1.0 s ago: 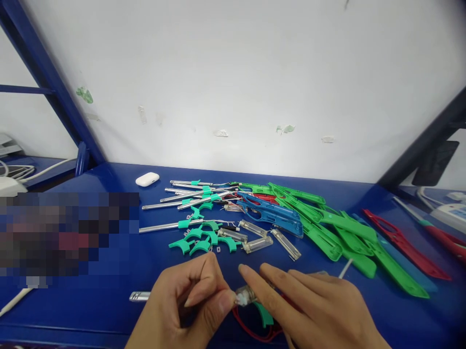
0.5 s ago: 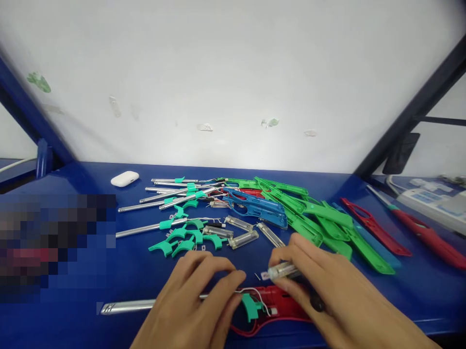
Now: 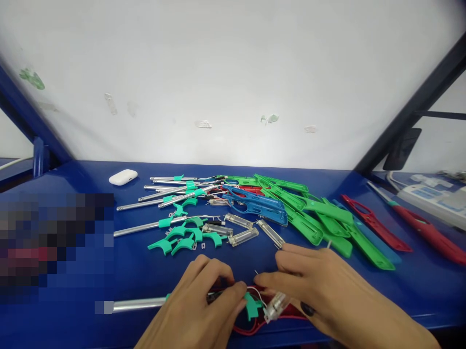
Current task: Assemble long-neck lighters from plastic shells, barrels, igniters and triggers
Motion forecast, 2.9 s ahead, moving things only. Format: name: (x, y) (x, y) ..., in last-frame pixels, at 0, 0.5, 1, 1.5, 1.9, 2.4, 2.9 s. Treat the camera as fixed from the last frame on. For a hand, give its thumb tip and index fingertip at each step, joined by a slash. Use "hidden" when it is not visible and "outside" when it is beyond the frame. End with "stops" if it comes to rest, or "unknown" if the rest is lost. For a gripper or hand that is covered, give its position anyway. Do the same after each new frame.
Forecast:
clear gas tank: (277, 305) (271, 314) (275, 302) (284, 275) (284, 275) (283, 275) (283, 279)
small dark-handled screwdriver: (308, 308) (330, 246) (308, 310) (317, 295) (316, 295) (315, 295) (313, 300)
left hand: (231, 288)/(242, 296) (252, 294)/(254, 278) (236, 275)/(245, 291) (241, 277)/(254, 281) (237, 279)/(248, 289) (235, 280)/(253, 285) (237, 285)/(254, 285)
right hand: (286, 284)/(257, 293) (269, 294)/(272, 297) (274, 273)/(270, 290) (276, 277)/(272, 278) (278, 279)/(273, 280) (277, 280)/(271, 282) (278, 285)/(271, 286)

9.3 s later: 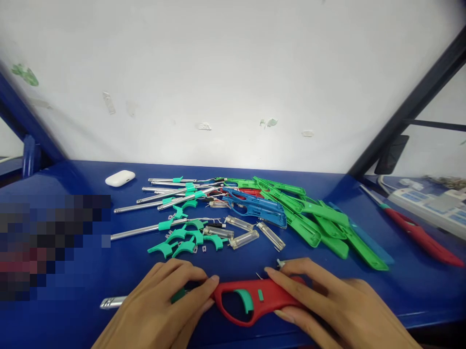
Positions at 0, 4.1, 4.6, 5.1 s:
red lighter body with metal barrel and green trigger: (245, 302) hidden (186, 290) (186, 289)
red plastic shell half: (268, 296) hidden (211, 290) (211, 290)
tiny metal screw: (258, 275) (257, 277) (256, 285) (254, 285)
right hand: (290, 308)/(265, 276) (268, 271)/(258, 277) (267, 279)/(261, 286) (259, 279)/(259, 298)

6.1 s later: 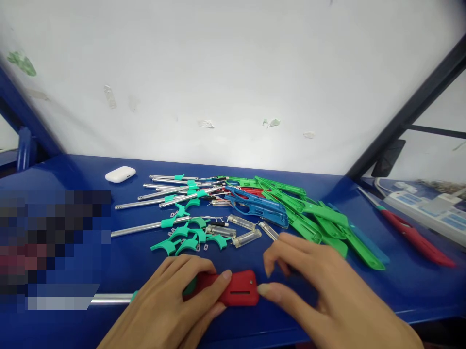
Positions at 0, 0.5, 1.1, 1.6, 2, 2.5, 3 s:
small dark-handled screwdriver: (286, 286) (279, 278) (264, 283) (298, 262) (292, 263) (281, 266) (286, 278)
left hand: (234, 300)/(242, 271) (215, 298)/(233, 282) (234, 304)/(244, 272) (214, 300)/(233, 281) (212, 298)/(233, 280) stops
right hand: (261, 271)/(269, 278) (333, 254)/(321, 271) (347, 283)/(313, 326) (323, 241)/(289, 235) (315, 249)/(281, 222) (281, 274)/(267, 249) (275, 277)/(291, 253)

